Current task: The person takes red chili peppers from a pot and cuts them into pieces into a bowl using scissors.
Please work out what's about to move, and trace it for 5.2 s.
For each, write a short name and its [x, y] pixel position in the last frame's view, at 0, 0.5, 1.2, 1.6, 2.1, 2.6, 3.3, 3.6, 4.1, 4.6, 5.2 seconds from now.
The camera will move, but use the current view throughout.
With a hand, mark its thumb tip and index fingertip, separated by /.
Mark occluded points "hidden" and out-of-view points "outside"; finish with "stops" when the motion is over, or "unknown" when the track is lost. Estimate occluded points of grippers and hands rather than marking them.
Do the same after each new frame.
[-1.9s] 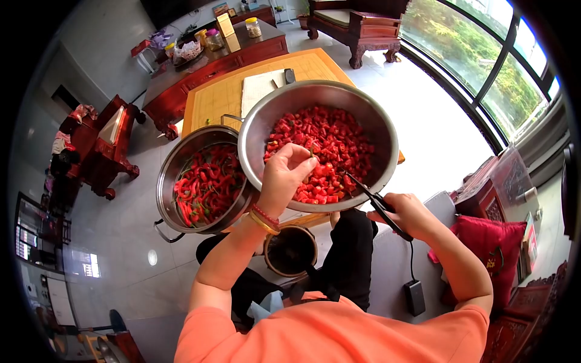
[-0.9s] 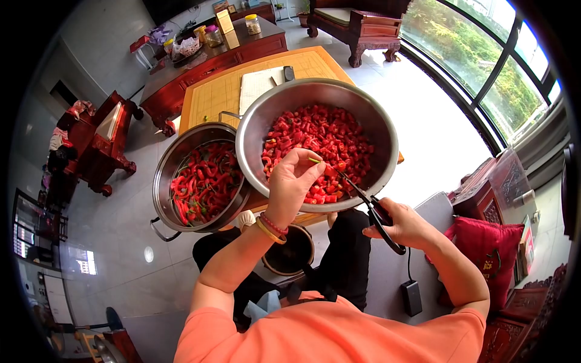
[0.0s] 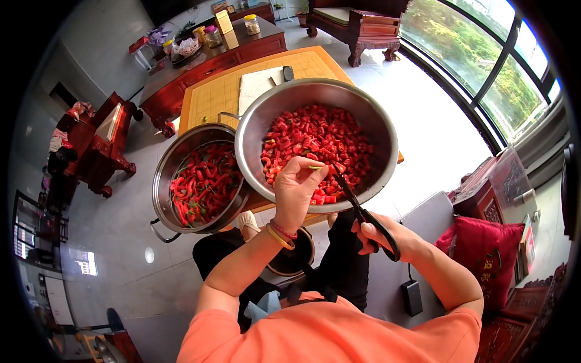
black-handled scissors: [360, 211] [363, 206] [348, 216] [347, 219] [342, 219] [341, 209] [352, 209] [355, 211] [328, 227] [338, 218] [336, 218]
red chili pepper: [329, 169] [325, 168] [319, 175] [318, 176] [315, 177] hidden hidden hidden hidden hidden hidden
red chili pepper: hidden hidden hidden hidden hidden hidden hidden [209, 173] [256, 172] [302, 184] [310, 181]
left hand: [324, 170]/[323, 166] [320, 167]/[320, 164] [320, 176]/[316, 173] [319, 176]/[314, 174] [318, 177]/[313, 174] [288, 252]/[292, 243] [220, 174]/[220, 173] [207, 165]/[204, 159] [245, 173]/[244, 168] [287, 183]/[287, 178] [297, 182]/[294, 180]
right hand: [360, 223]/[354, 231] [365, 213]/[359, 234] [350, 228]/[344, 244] [346, 230]/[346, 246] [341, 231]/[340, 249] [355, 214]/[336, 240] [360, 221]/[346, 240] [364, 222]/[349, 240] [331, 249]/[326, 251] [341, 234]/[338, 248] [340, 229]/[335, 248]

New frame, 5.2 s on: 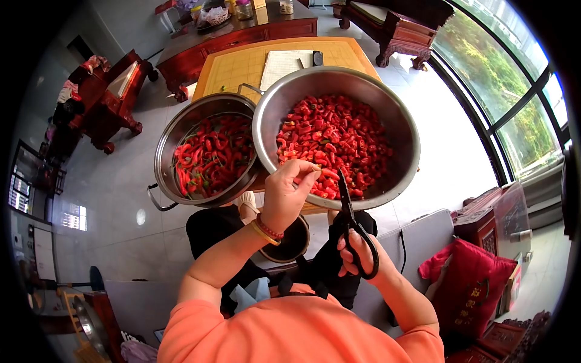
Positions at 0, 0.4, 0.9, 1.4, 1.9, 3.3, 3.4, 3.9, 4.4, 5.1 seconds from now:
black-handled scissors: [349, 218] [346, 219] [351, 219] [353, 225] [347, 220] [342, 226] [342, 227] [341, 228] [355, 218] [355, 210]
red chili pepper: [330, 174] [334, 178] [332, 172] [321, 166] [334, 177] [328, 174] [327, 176] hidden hidden hidden
left hand: [317, 172]/[314, 170] [325, 178]/[322, 174] [319, 172]/[319, 168] [309, 165]/[308, 160] [322, 182]/[322, 177] [321, 180]/[320, 176] [321, 180]/[320, 177] [311, 193]/[320, 190] [292, 213]/[297, 209] [216, 163]/[220, 158]
right hand: [351, 230]/[341, 248] [350, 234]/[333, 246] [354, 233]/[340, 251] [359, 239]/[341, 254] [354, 233]/[339, 253] [347, 239]/[336, 259] [345, 239]/[335, 259] [345, 246]/[341, 261] [354, 234]/[348, 248] [358, 226]/[346, 240]

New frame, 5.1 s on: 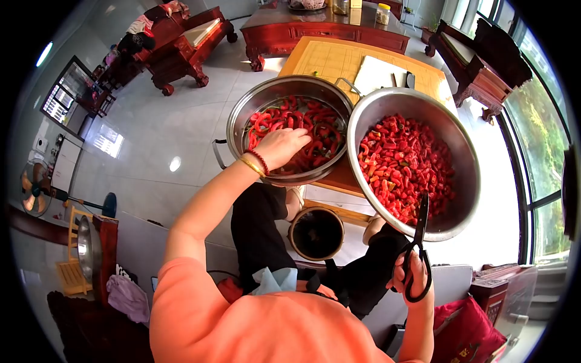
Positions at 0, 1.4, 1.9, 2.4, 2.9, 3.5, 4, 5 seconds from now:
black-handled scissors: [418, 239] [399, 249] [408, 244] [405, 247] [402, 248] [405, 247] [398, 247] [412, 245]
red chili pepper: hidden [393, 198] [406, 198] [403, 204] [406, 210] [405, 203] [406, 204] hidden
left hand: [299, 144]/[304, 140] [376, 178]/[380, 182] [391, 197]/[395, 193] [389, 199]/[397, 196] [395, 204]/[406, 202] [392, 198]/[401, 196] [397, 200]/[401, 196] [374, 225]/[375, 222]
right hand: [418, 254]/[400, 262] [407, 267]/[379, 271] [411, 256]/[387, 267] [402, 266]/[388, 271] [401, 267]/[385, 268] [401, 263]/[391, 273] [398, 264]/[381, 270] [408, 257]/[393, 267]

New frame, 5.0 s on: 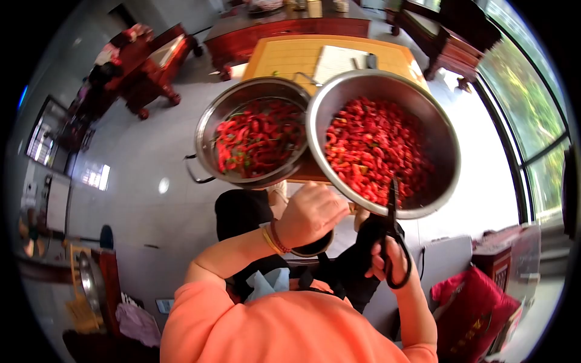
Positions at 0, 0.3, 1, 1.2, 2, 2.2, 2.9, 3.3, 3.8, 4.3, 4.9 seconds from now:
black-handled scissors: [392, 226] [394, 223] [403, 228] [397, 224] [427, 193] [426, 189] [431, 196] [433, 186] [439, 185] stops
red chili pepper: hidden hidden [270, 132] [260, 113] [399, 97] [406, 98] [407, 113] [418, 121] [416, 128] [412, 129] [416, 135]
left hand: [344, 212]/[343, 209] [302, 217]/[303, 212] [264, 123]/[257, 127] [254, 115]/[247, 115] [386, 94]/[379, 92] [391, 93]/[386, 93] [396, 108]/[391, 110] [406, 119]/[401, 119] [405, 128]/[399, 126] [402, 132]/[396, 132] [406, 140]/[400, 140]
right hand: [389, 239]/[376, 252] [395, 234]/[379, 247] [405, 238]/[387, 250] [399, 237]/[380, 250] [415, 219]/[436, 207] [410, 214]/[433, 204] [422, 217]/[443, 211] [424, 208]/[445, 202] [431, 209]/[453, 198] [439, 204]/[458, 198] [439, 205]/[457, 199]

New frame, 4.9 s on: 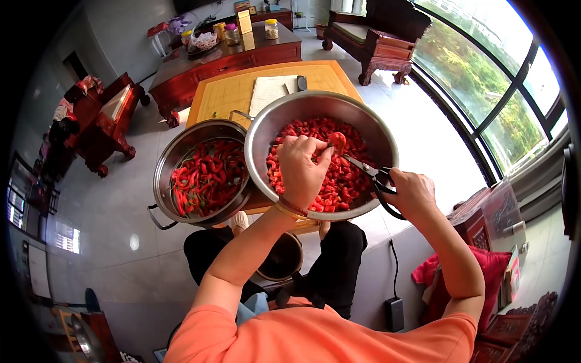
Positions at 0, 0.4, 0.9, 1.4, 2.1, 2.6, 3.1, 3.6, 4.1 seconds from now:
black-handled scissors: [375, 175] [379, 169] [385, 188] [360, 194] [356, 209] [357, 210] [375, 200] [371, 201] [370, 203]
left hand: [329, 149]/[324, 150] [331, 153]/[326, 154] [321, 148]/[315, 150] [332, 161]/[329, 159] [317, 155]/[315, 153] [325, 172]/[331, 167] [294, 241]/[299, 233] [212, 180]/[212, 178] [212, 158]/[211, 158]
right hand: [380, 196]/[397, 185] [381, 188]/[398, 173] [378, 195]/[378, 211] [374, 196]/[351, 223] [356, 215]/[352, 233] [355, 217]/[355, 235] [377, 207]/[368, 228] stops

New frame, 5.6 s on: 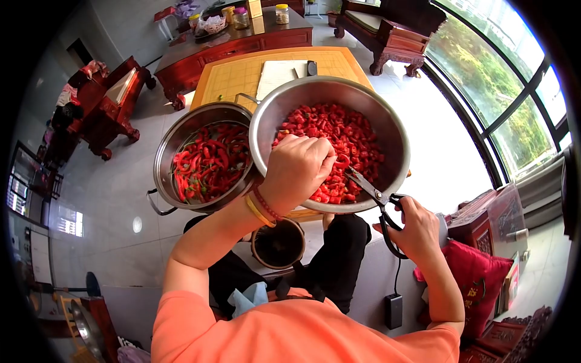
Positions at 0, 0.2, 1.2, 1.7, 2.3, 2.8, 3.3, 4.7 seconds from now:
black-handled scissors: [381, 201] [382, 200] [382, 210] [378, 216] [372, 217] [371, 223] [372, 220] [367, 214]
red chili pepper: [341, 164] [342, 166] [352, 170] [347, 164] [356, 174] [355, 172] hidden hidden
left hand: [329, 157]/[324, 157] [327, 158]/[323, 159] [339, 160]/[340, 162] [332, 155]/[333, 155] [350, 173]/[348, 175] [345, 172]/[344, 171] [347, 178]/[346, 176] [213, 149]/[218, 144]
right hand: [377, 227]/[401, 208] [377, 227]/[401, 209] [370, 229]/[390, 224] [377, 227]/[370, 240] [370, 224]/[366, 241] [368, 234]/[363, 244] [369, 231]/[365, 247] [370, 226]/[362, 239]

